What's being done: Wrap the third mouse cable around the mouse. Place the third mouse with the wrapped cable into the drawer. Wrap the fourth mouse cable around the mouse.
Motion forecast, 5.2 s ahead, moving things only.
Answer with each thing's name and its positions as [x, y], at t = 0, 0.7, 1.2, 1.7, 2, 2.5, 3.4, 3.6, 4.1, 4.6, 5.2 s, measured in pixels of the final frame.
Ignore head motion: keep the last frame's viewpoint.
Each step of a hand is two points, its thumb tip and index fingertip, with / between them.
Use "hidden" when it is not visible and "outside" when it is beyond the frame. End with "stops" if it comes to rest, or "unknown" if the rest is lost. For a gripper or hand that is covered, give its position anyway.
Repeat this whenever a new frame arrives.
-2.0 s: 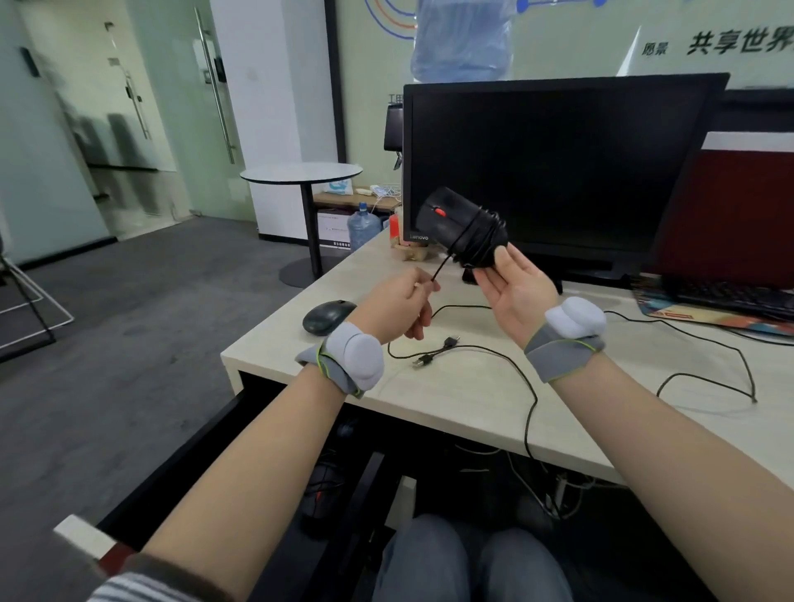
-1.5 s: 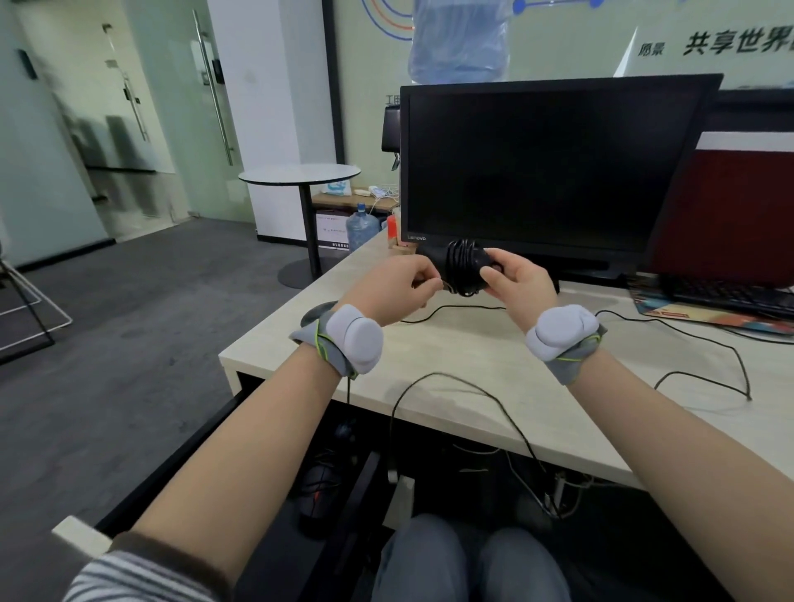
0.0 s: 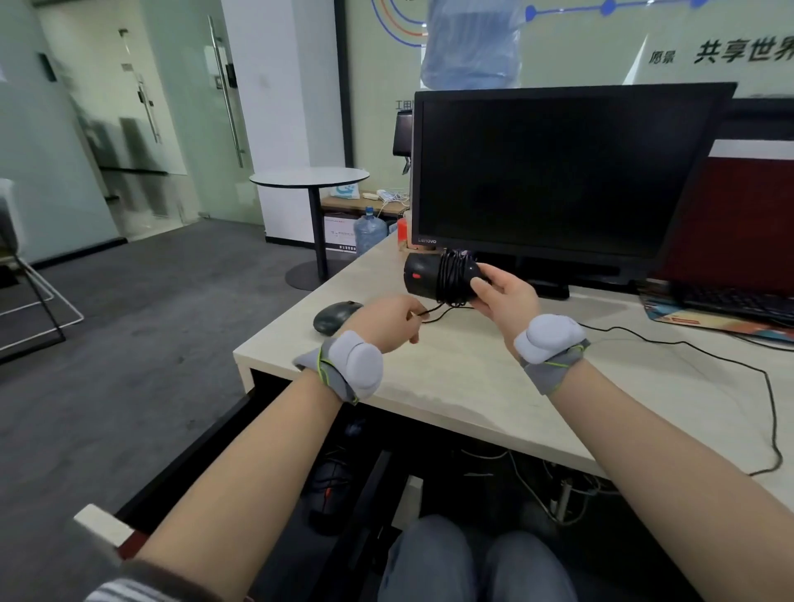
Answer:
black wired mouse with red scroll wheel: [442, 276] [331, 384] [277, 462] [258, 489] [258, 491] [252, 501] [243, 507] [243, 507] hidden hidden hidden
dark grey wired mouse: [337, 318] [337, 318] [337, 318] [337, 318] [337, 318] [337, 318] [337, 318] [337, 318] [337, 318] [352, 295] [380, 245]
left hand: [416, 314]/[430, 313] [314, 366]/[313, 361] [257, 442]/[259, 425] [248, 461]/[228, 487] [255, 515]/[241, 485] [239, 522]/[248, 469] [246, 451]/[218, 460] [242, 432]/[226, 443] [312, 320]/[312, 326] [360, 299]/[341, 297] [388, 224]/[386, 249]
right hand: [473, 282]/[468, 263] [359, 362]/[345, 357] [304, 441]/[294, 438] [278, 477]/[275, 472] [275, 485]/[273, 481] [268, 503]/[275, 504] [272, 431]/[289, 434] [280, 404]/[298, 415] [356, 315]/[351, 320] [408, 321]/[410, 317] [385, 264]/[394, 267]

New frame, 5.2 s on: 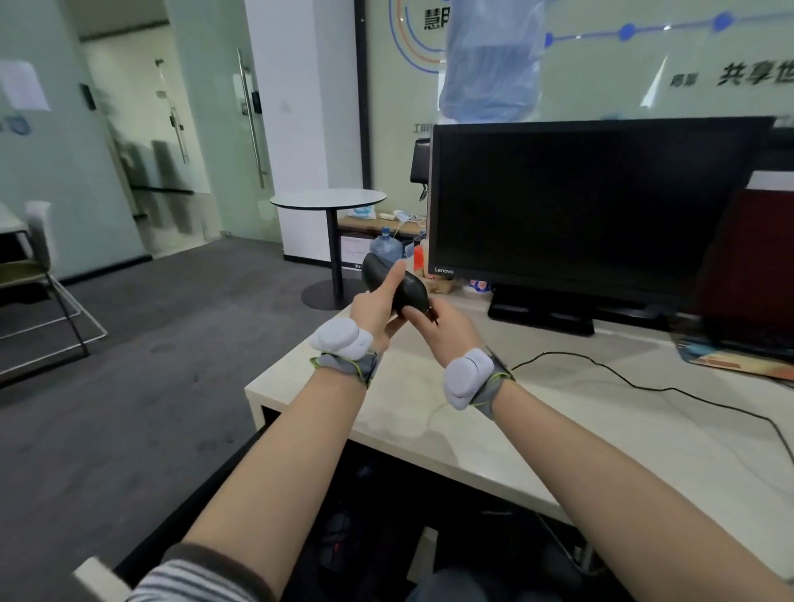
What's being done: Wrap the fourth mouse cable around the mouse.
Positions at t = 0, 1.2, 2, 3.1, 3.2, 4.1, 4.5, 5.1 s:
dark grey wired mouse: [397, 285] [408, 277] [464, 301] [454, 301] [455, 316] [443, 282] [460, 321] [433, 341]
left hand: [406, 265]/[403, 289] [415, 290]/[404, 277] [423, 330]/[429, 336] [450, 346]/[450, 357] [451, 345]/[447, 355] [431, 332]/[442, 334] [448, 337]/[444, 347] [429, 306]/[437, 299]
right hand: [402, 306]/[411, 308] [428, 296]/[422, 301] [478, 305]/[488, 290] [469, 301]/[474, 283] [464, 319]/[467, 296] [469, 289]/[462, 280] [467, 321]/[467, 302] [465, 325]/[449, 324]

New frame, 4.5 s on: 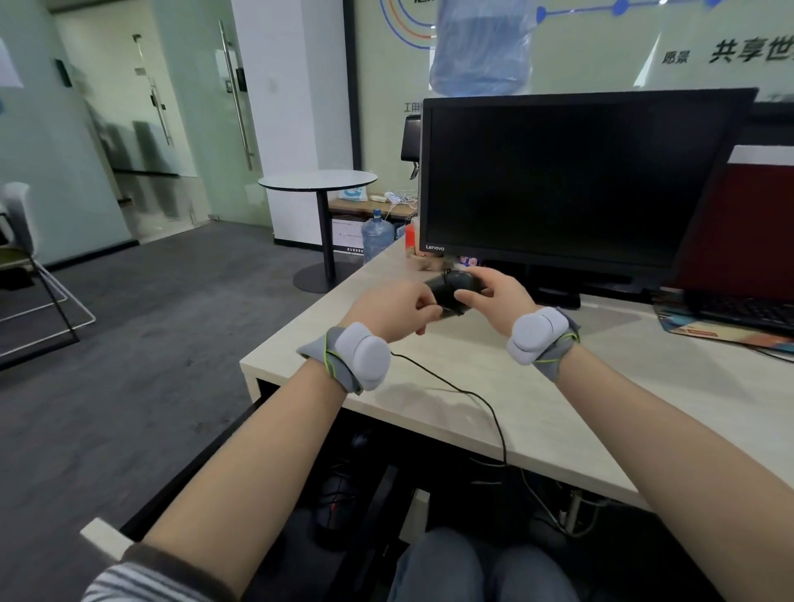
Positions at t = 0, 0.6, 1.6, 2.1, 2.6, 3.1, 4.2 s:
dark grey wired mouse: [449, 290] [423, 308] [421, 331] [422, 246] [442, 283] [426, 307] [451, 280]
left hand: [437, 305]/[434, 314] [419, 273]/[426, 266] [416, 291]/[412, 287] [418, 294]/[431, 291] [429, 294]/[416, 298] [442, 286]/[419, 270] [444, 314]/[439, 323]
right hand: [456, 290]/[456, 272] [453, 292]/[438, 292] [444, 310]/[438, 313] [452, 260]/[438, 264] [447, 270]/[446, 263] [451, 274]/[440, 283] [475, 277]/[471, 264]

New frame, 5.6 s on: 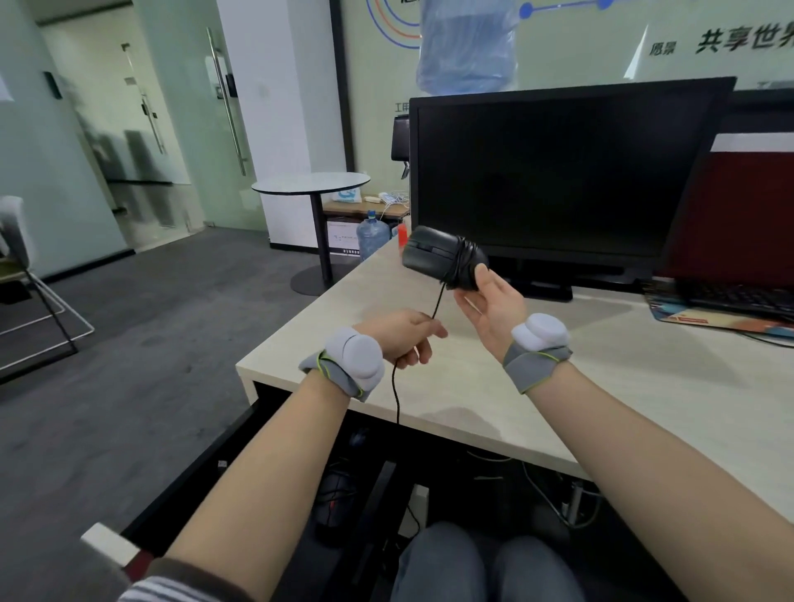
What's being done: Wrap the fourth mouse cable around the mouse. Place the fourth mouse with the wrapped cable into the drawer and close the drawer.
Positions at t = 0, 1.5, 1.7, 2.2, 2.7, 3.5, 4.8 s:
dark grey wired mouse: [444, 258] [445, 267] [464, 270] [437, 306] [446, 251] [419, 315] [321, 428]
left hand: [434, 324]/[445, 335] [440, 315]/[443, 327] [444, 339]/[451, 363] [422, 268]/[419, 269] [427, 292]/[442, 287] [405, 276]/[405, 275] [302, 412]/[320, 430]
right hand: [477, 267]/[465, 263] [470, 268]/[464, 260] [484, 271]/[482, 256] [472, 286]/[453, 286] [477, 259]/[464, 254] [454, 290]/[435, 291] [345, 404]/[338, 408]

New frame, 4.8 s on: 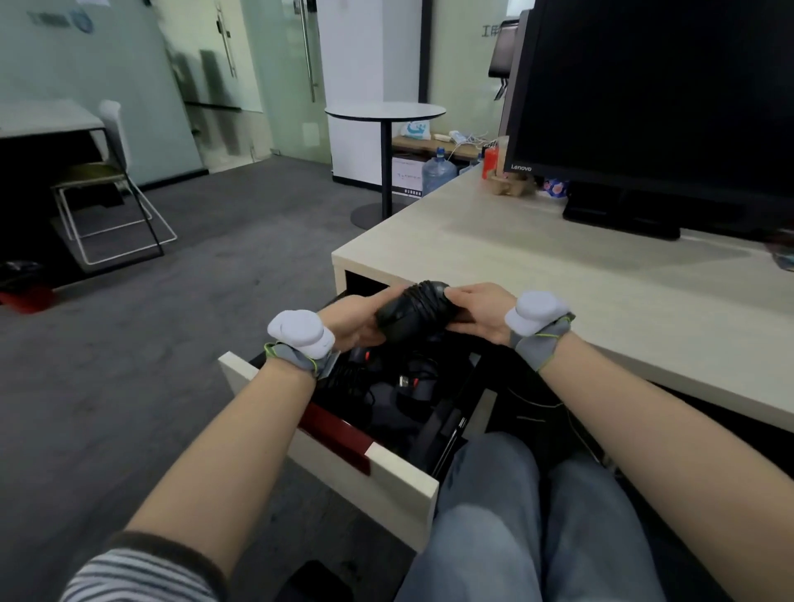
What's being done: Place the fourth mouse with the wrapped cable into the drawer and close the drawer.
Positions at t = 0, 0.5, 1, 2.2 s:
dark grey wired mouse: [416, 312] [404, 391] hidden hidden
cream desk drawer with red handle: [366, 410] [366, 410] [364, 417] [424, 337]
left hand: [403, 291]/[413, 315] [389, 390]/[381, 397] [374, 387]/[362, 385] [423, 297]/[415, 265]
right hand: [441, 292]/[431, 298] [409, 361]/[423, 366] [355, 432]/[406, 425] [463, 321]/[479, 283]

